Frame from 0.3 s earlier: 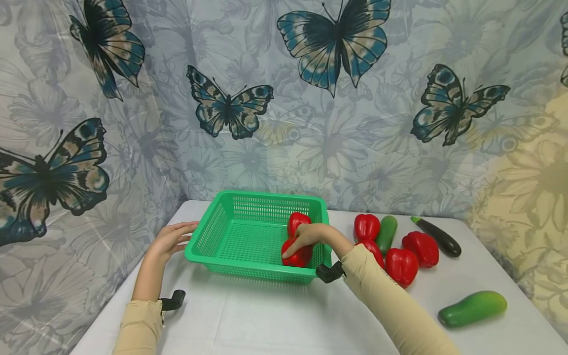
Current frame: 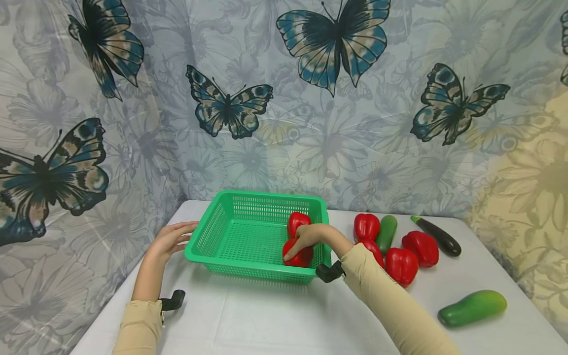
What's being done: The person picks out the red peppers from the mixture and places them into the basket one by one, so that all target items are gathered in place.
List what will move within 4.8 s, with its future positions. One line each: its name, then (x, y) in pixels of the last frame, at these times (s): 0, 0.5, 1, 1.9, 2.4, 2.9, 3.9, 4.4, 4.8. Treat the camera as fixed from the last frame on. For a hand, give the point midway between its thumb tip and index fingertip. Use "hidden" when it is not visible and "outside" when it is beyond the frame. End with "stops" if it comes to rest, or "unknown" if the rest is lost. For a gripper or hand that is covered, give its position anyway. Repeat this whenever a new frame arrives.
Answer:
right hand: (298, 253) (297, 253) (298, 253) (302, 243) (308, 236) (323, 232) (365, 227) (391, 223) (409, 221)

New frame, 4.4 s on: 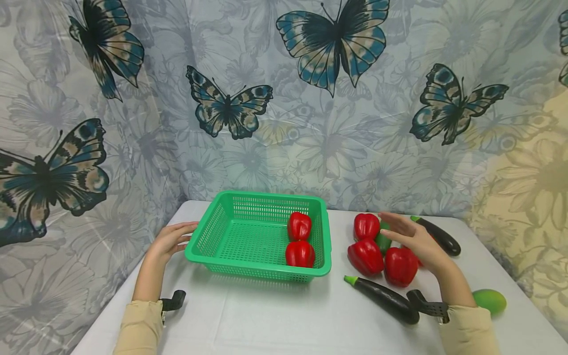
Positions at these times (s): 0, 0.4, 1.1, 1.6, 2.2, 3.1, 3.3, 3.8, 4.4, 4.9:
red bell pepper: (420, 248) (420, 248) (420, 248) (420, 248) (421, 248) (422, 243) (422, 242) (421, 241) (419, 229) (404, 219)
right hand: (391, 222) (409, 221) (432, 223) (436, 225) (432, 232) (436, 237) (436, 237) (436, 236) (434, 226) (418, 214)

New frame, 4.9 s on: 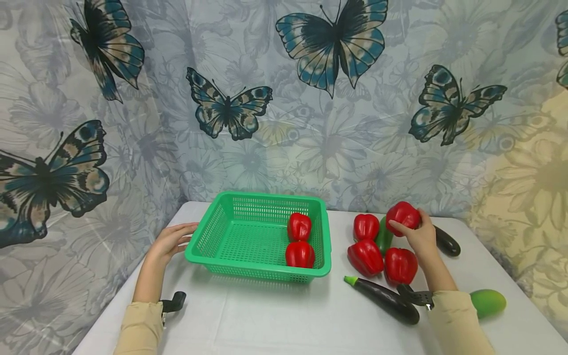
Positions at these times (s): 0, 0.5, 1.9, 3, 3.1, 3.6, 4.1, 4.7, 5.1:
red bell pepper: (403, 219) (383, 211) (330, 200) (301, 200) (299, 200) (290, 204) (282, 209) (281, 212) (279, 214)
right hand: (418, 215) (395, 207) (342, 196) (310, 196) (307, 196) (297, 199) (289, 204) (287, 207) (284, 210)

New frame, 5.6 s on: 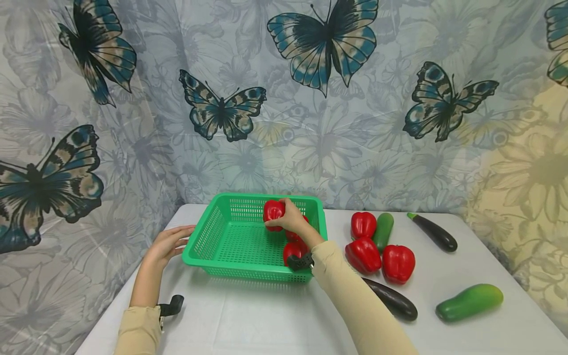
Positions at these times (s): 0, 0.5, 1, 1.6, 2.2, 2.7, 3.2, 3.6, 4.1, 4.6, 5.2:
red bell pepper: (275, 215) (276, 220) (275, 222) stops
right hand: (280, 211) (280, 217) (280, 219) (280, 221) (280, 224) (281, 225) (283, 222) (282, 215) (279, 209) (281, 207) (300, 209)

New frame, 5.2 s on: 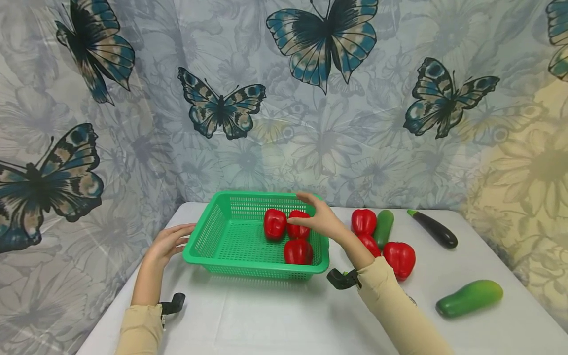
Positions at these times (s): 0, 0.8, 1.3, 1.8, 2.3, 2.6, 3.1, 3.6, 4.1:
red bell pepper: (399, 260) (399, 260) (399, 260) (399, 260) (399, 260) (399, 260) (399, 260) (400, 258) (399, 239)
right hand: (301, 207) (354, 212) (384, 224) (402, 236) (403, 249) (403, 253) (403, 256) (406, 253) (408, 233)

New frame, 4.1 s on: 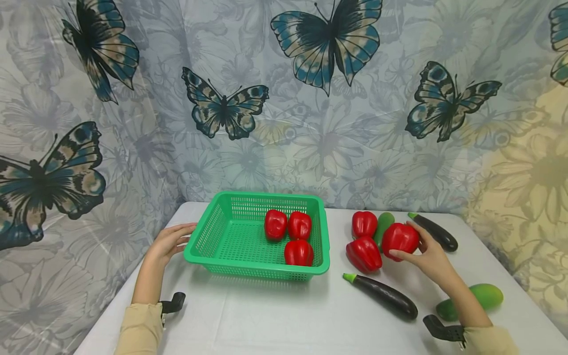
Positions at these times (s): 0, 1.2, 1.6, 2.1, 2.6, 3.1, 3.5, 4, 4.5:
red bell pepper: (400, 242) (355, 216) (339, 211) (321, 206) (306, 205) (295, 210) (290, 216) (281, 224) (278, 231)
right hand: (409, 236) (366, 210) (349, 205) (330, 199) (314, 198) (302, 202) (295, 207) (287, 217) (283, 226)

